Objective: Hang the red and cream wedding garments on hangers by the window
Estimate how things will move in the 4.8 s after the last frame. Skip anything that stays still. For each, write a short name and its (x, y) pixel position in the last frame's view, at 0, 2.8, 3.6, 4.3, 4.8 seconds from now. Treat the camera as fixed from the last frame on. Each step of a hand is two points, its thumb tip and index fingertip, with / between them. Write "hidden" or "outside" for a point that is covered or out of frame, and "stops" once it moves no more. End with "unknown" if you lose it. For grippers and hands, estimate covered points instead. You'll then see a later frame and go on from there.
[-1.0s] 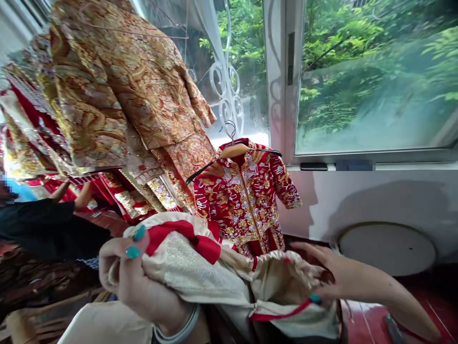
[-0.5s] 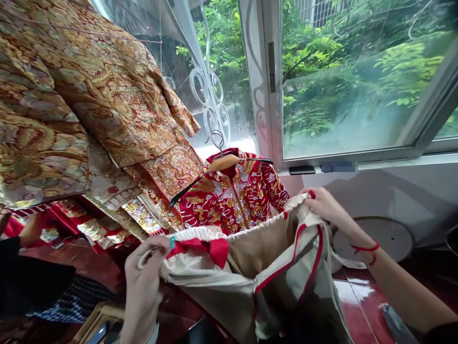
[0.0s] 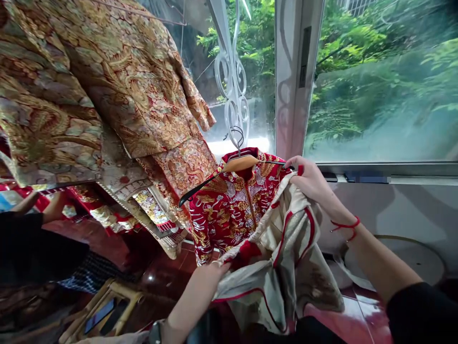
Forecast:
cream skirt with red trim: (276, 268) (255, 234) (257, 236) (257, 231) (263, 218)
left hand: (219, 273)/(232, 267) (193, 194)/(201, 189) unknown
right hand: (294, 180)/(286, 169) (268, 170)/(257, 162) (266, 170)/(259, 168) (267, 166)/(255, 159) (296, 164)/(295, 142)

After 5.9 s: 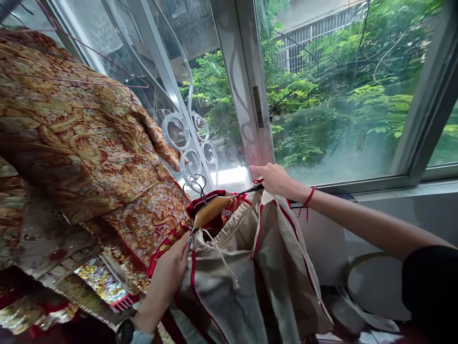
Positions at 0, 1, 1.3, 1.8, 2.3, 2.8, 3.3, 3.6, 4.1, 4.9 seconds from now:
cream skirt with red trim: (247, 272) (237, 279) (236, 277) (241, 291) (245, 294) (243, 301) (241, 316) (242, 309) (232, 299) (230, 287)
left hand: (189, 246)/(194, 234) (184, 243)/(188, 234) (184, 243)/(187, 234) (183, 247)/(183, 240) (155, 271)/(169, 269) (131, 266)/(131, 286) (170, 255)/(168, 268) (175, 265)/(170, 247) (162, 242)/(165, 240) (194, 232)/(186, 223)
right hand: (268, 176)/(254, 167) (261, 207)/(259, 186) (294, 227)/(282, 210) (255, 208)/(246, 191) (238, 207)/(237, 201) (238, 215)/(237, 215) unknown

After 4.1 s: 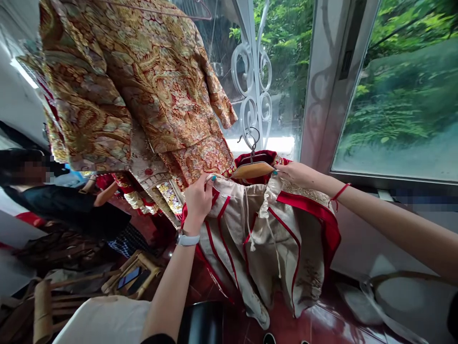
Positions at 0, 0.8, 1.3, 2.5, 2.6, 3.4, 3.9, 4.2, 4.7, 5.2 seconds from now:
cream skirt with red trim: (261, 239) (262, 230) (262, 226) (260, 231) (260, 232) (259, 233) (258, 233) (259, 234) stops
left hand: (212, 178)/(213, 178) (238, 178)/(232, 169) (236, 185)/(233, 171) (265, 266)/(269, 258) (261, 267)/(266, 259) (259, 270)/(264, 262) (262, 271)/(267, 265) (261, 271)/(265, 264) (250, 272)/(256, 267) (269, 226)/(269, 225)
right hand: (277, 174)/(276, 176) (288, 163)/(284, 164) (259, 238)/(259, 233) (267, 259)/(269, 260) (269, 257)/(268, 260) (270, 262)/(263, 259) (266, 260)/(270, 268) (267, 259)/(265, 262) (265, 244)/(265, 247) (265, 250)/(259, 255)

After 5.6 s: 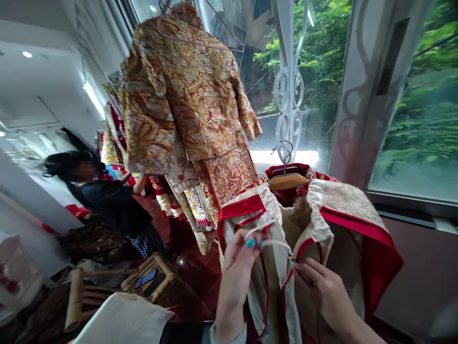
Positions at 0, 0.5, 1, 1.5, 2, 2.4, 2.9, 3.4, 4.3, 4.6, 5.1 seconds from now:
cream skirt with red trim: (301, 258) (303, 259) (289, 253) (289, 250) (288, 240) (294, 233) (296, 237) (302, 246) (296, 254) (292, 255) (295, 258)
left hand: (251, 244)/(253, 244) (284, 293)/(276, 274) (285, 264)/(287, 260) (293, 248)/(292, 254) (308, 212)/(308, 207) (334, 179)/(329, 176) (331, 181)/(326, 173) (288, 197)/(284, 185) (315, 292)/(326, 311) (303, 266)/(305, 257) (332, 318)/(339, 343)
right hand: (298, 271)/(293, 273) (297, 268)/(290, 265) (299, 221)/(295, 221) (331, 197)/(334, 178) (361, 192)/(354, 178) (380, 187)/(376, 194) (373, 193)/(359, 187) (367, 200)/(363, 183) (322, 196)/(314, 183) (333, 210)/(327, 195) (275, 209)/(285, 217)

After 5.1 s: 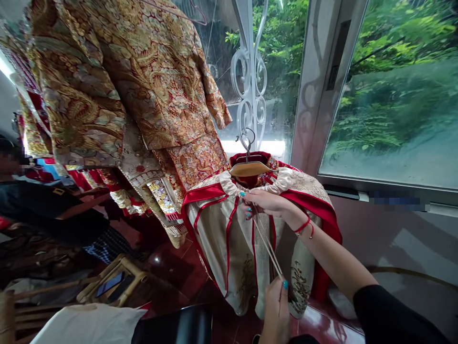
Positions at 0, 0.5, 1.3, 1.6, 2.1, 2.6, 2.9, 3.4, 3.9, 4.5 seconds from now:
cream skirt with red trim: (254, 239) (255, 236) (257, 236) (254, 237) (260, 238) (264, 234) (264, 230) (265, 219) (255, 232) (261, 238)
left hand: (282, 282)/(287, 300) (267, 274)/(273, 284) unknown
right hand: (235, 197)/(245, 204) (241, 194)/(251, 197) (249, 195)/(256, 207) (288, 208)/(276, 203) (260, 217)/(255, 218) (274, 209)/(272, 219) (272, 202)/(264, 204) (296, 191)/(286, 191) (305, 201)/(296, 201) (277, 186)/(273, 191)

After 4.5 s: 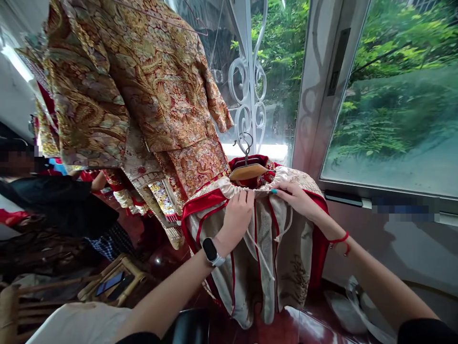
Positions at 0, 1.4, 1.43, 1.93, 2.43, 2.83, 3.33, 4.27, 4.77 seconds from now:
left hand: (246, 202)/(251, 196) (255, 194)/(262, 184) (254, 194)/(263, 185) (240, 194)/(243, 196) (247, 208)/(241, 211) (236, 204)/(234, 206) (236, 209)/(234, 211) (199, 199)/(192, 200) (196, 218)/(189, 205)
right hand: (274, 191)/(270, 196) (254, 193)/(253, 196) (255, 193)/(253, 196) (272, 181)/(267, 186) (274, 179)/(276, 191) (281, 182)/(282, 191) (286, 189)/(289, 197) (296, 186)/(288, 178) unknown

